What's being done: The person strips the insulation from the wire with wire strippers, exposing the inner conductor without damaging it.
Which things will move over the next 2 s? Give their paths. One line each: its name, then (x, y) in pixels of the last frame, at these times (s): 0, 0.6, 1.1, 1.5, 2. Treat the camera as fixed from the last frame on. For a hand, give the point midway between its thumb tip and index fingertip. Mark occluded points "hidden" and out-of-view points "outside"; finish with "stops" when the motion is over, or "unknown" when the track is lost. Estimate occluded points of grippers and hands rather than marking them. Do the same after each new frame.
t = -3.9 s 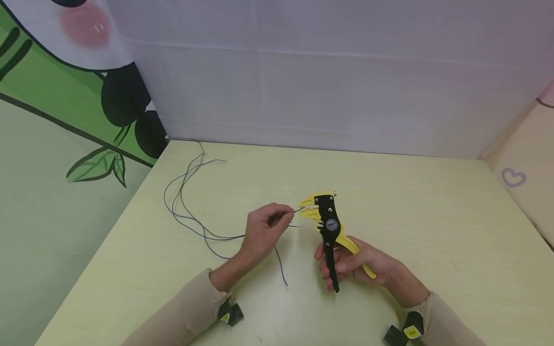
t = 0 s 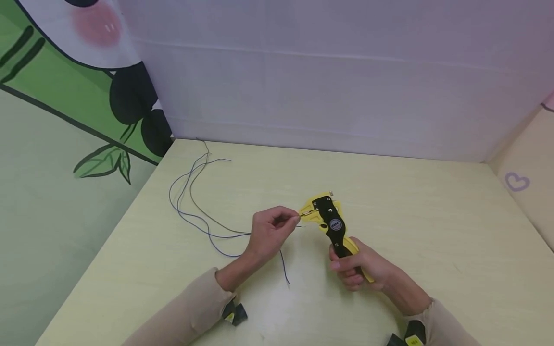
right hand: (327, 263) (328, 264) (329, 263) (330, 263) (337, 258)

